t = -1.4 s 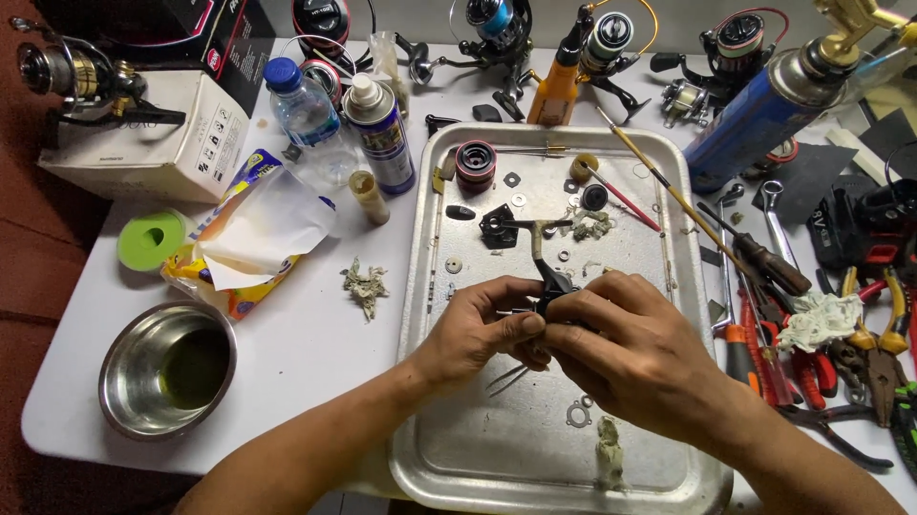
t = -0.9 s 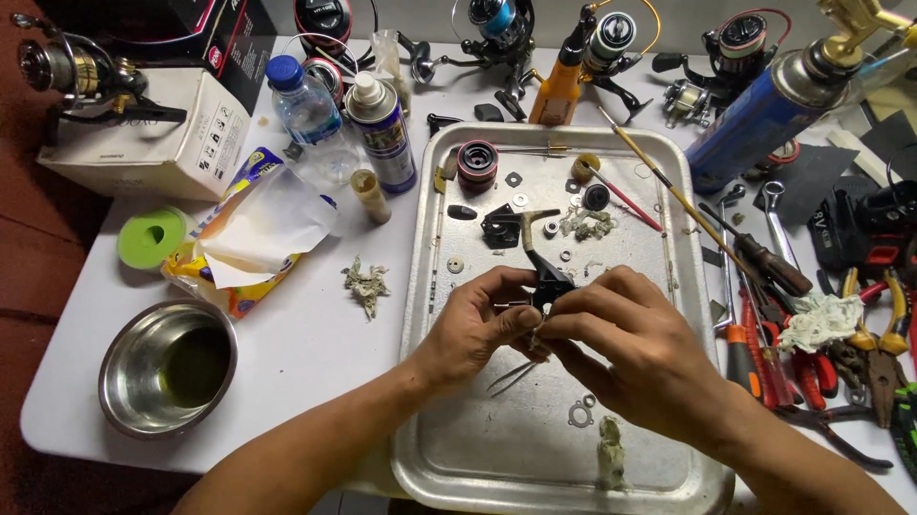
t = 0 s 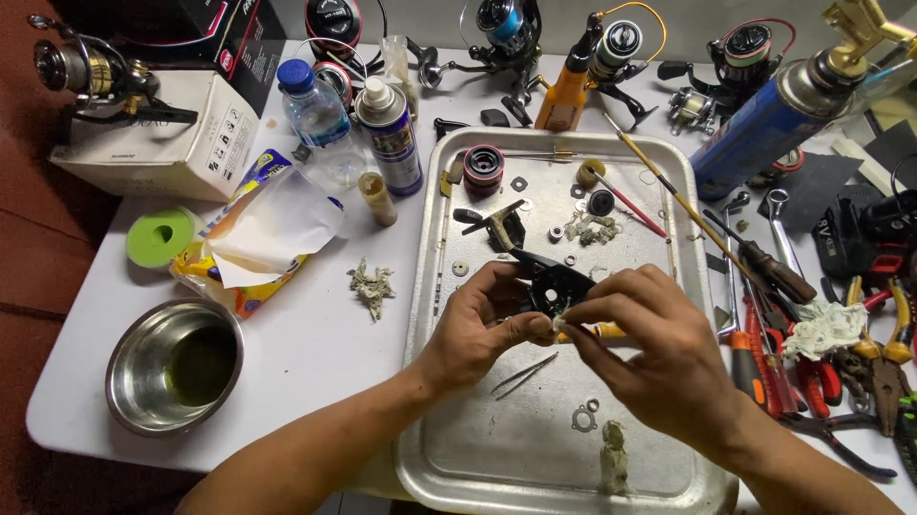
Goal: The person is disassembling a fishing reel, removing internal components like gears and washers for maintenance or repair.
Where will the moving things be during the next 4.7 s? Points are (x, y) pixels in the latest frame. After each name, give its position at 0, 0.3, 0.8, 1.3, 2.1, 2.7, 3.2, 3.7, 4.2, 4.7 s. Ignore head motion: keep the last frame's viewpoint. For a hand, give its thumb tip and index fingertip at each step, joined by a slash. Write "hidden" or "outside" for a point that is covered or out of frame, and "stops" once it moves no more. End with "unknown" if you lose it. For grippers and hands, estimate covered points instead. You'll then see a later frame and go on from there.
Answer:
black fishing reel body: (552, 283) (553, 285) (556, 281) (551, 280) (549, 283) (546, 276) (548, 280) (553, 286) (555, 286) (570, 310)
small wad of tissue: (557, 325) (557, 324) (556, 323) (554, 322) (566, 308) (558, 305) (551, 303) (601, 283) (593, 281) hidden
left hand: (543, 323)/(543, 280) (551, 328)/(545, 285) (542, 312)/(536, 279) (543, 310)/(533, 278) (551, 322)/(540, 286) (527, 290)/(523, 270) (550, 324)/(538, 282) (538, 314)/(534, 278) (536, 310)/(536, 276) (553, 336)/(558, 301)
right hand: (563, 330)/(573, 316) (550, 327)/(565, 319) (555, 325)/(559, 313) (565, 318)/(565, 304) (571, 309)/(578, 298) (577, 311)/(549, 292) (563, 319)/(558, 296) (600, 294)/(604, 284) (597, 295)/(599, 281) (583, 302)/(588, 289)

